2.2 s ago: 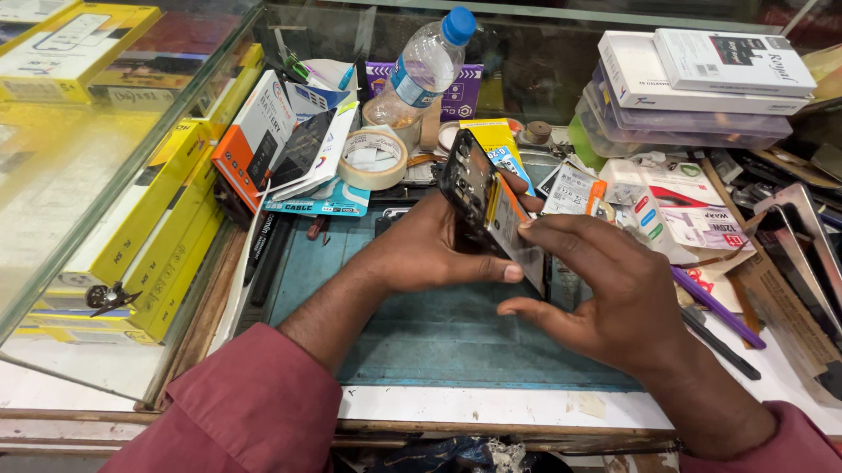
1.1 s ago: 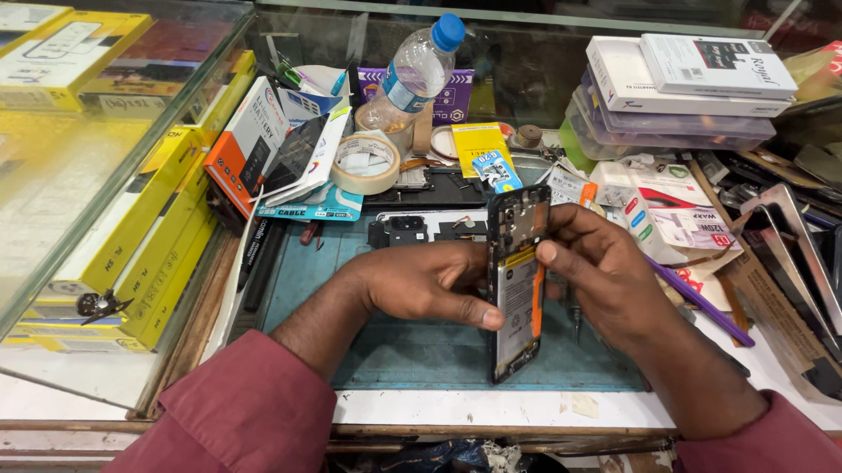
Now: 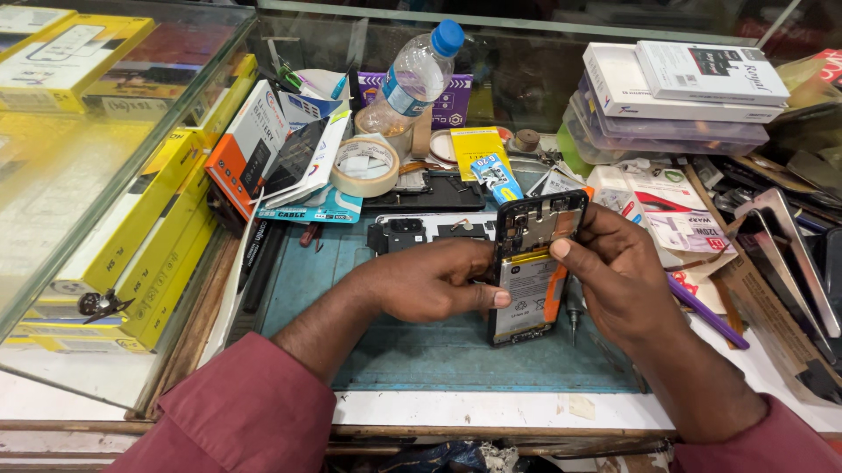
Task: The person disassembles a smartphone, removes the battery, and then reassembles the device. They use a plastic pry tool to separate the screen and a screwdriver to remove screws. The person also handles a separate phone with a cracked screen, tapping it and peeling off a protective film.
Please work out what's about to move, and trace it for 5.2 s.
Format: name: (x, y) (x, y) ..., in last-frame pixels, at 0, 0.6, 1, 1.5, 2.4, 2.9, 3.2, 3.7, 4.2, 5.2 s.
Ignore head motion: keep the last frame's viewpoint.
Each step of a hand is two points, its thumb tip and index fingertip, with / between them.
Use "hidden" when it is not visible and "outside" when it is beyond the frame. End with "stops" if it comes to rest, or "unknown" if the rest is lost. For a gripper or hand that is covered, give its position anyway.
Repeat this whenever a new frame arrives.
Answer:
dark smartphone with exposed battery: (535, 268) (519, 250) (506, 214) (485, 255) (483, 264) (492, 259) (500, 261) (501, 267) stops
left hand: (502, 302)/(506, 292) (500, 276)/(523, 254) (504, 252)/(515, 222) (476, 293)/(507, 155) (505, 307)/(530, 174) (524, 282)/(522, 163) (538, 281)/(528, 171) (547, 278)/(527, 180) (551, 286)/(531, 183) (554, 280)/(531, 176)
right hand: (559, 244)/(551, 227) (540, 239)/(548, 201) (495, 290)/(536, 213) (503, 343)/(501, 251) (495, 354)/(492, 263) (504, 346)/(495, 267) (542, 302)/(533, 280) (537, 307)/(535, 294) (538, 312)/(539, 298) (542, 316)/(540, 306)

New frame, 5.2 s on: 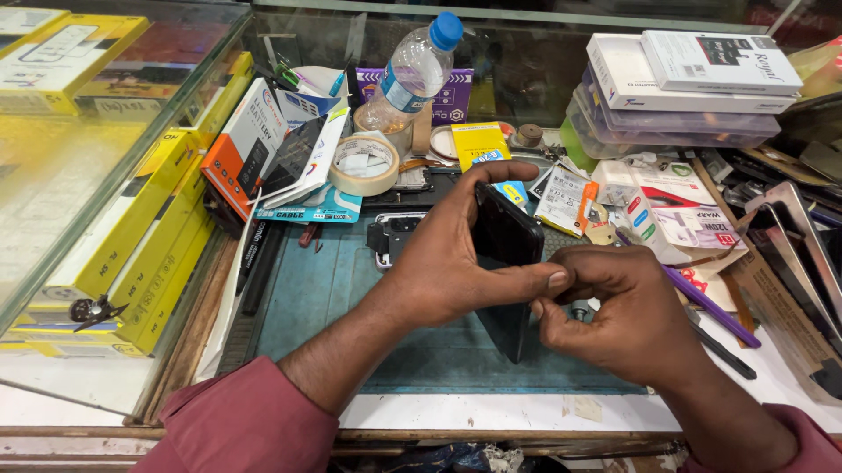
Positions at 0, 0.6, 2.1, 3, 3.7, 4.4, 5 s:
left hand: (556, 282)/(532, 173) (557, 282)/(532, 173) (555, 283)/(532, 176) (558, 282)/(534, 174) (558, 280)/(534, 172) (557, 282)/(534, 171) (544, 248)/(509, 151)
right hand: (544, 318)/(543, 307) (546, 315)/(539, 303) (546, 313)/(543, 309) (542, 312)/(540, 307) (541, 313)/(539, 308) (541, 314)/(539, 308) (510, 315)/(519, 272)

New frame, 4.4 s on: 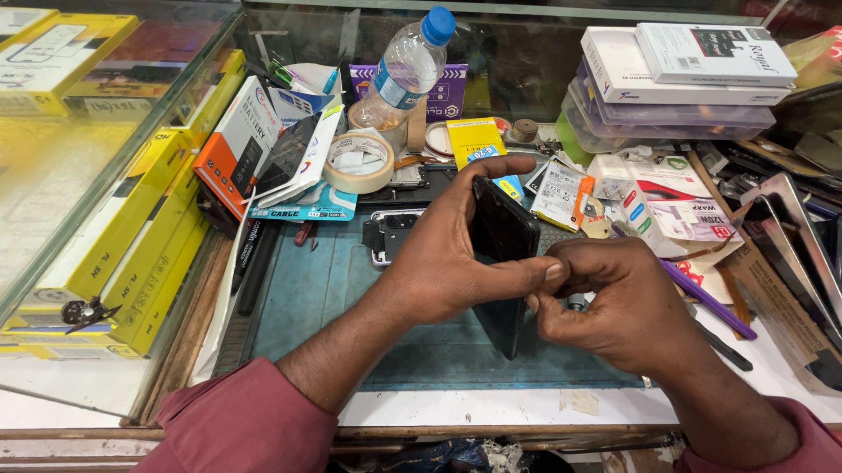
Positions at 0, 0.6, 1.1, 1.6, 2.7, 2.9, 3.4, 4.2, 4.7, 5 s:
dark smartphone with exposed battery: (504, 260) (492, 253) (497, 235) (507, 248) (466, 321) (465, 322) (462, 323) (470, 323) stops
left hand: (555, 277)/(531, 165) (542, 243)/(505, 145) (479, 224)/(485, 134) (441, 135)/(468, 150) (459, 197)/(451, 191) (461, 202)/(455, 192) (462, 206)/(456, 195) (451, 217)/(460, 197) (456, 235)/(454, 222) (453, 224)/(451, 213)
right hand: (539, 309)/(537, 302) (508, 310)/(517, 267) (526, 263)/(544, 268) (535, 256)/(534, 254) (487, 317)/(472, 282) (483, 317)/(469, 283) (484, 312)/(479, 284) (585, 225)/(586, 211) (590, 243)/(577, 231) (568, 250)/(559, 236)

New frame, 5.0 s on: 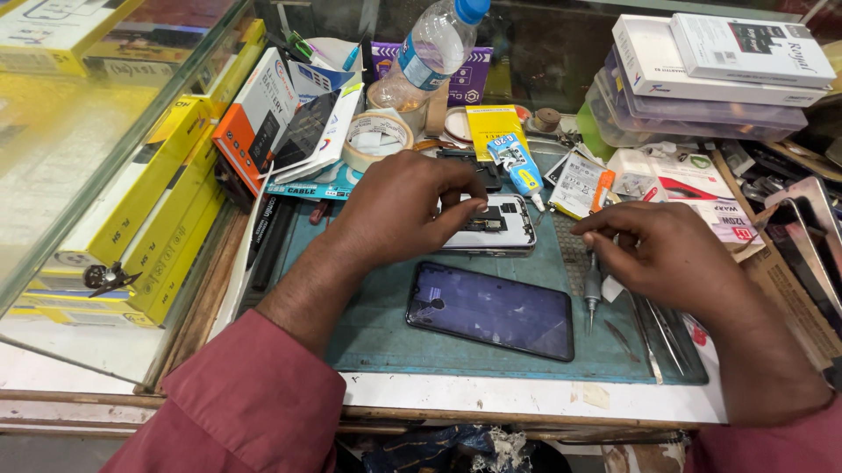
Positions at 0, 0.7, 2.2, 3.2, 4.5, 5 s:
left hand: (479, 209)/(477, 198) (452, 174)/(458, 169) (464, 196)/(468, 185) (470, 207)/(455, 202) stops
right hand: (591, 243)/(582, 228) (592, 232)/(588, 223) (577, 237)/(586, 220) (570, 246)/(575, 230) (561, 254)/(570, 249) (571, 278)/(555, 273)

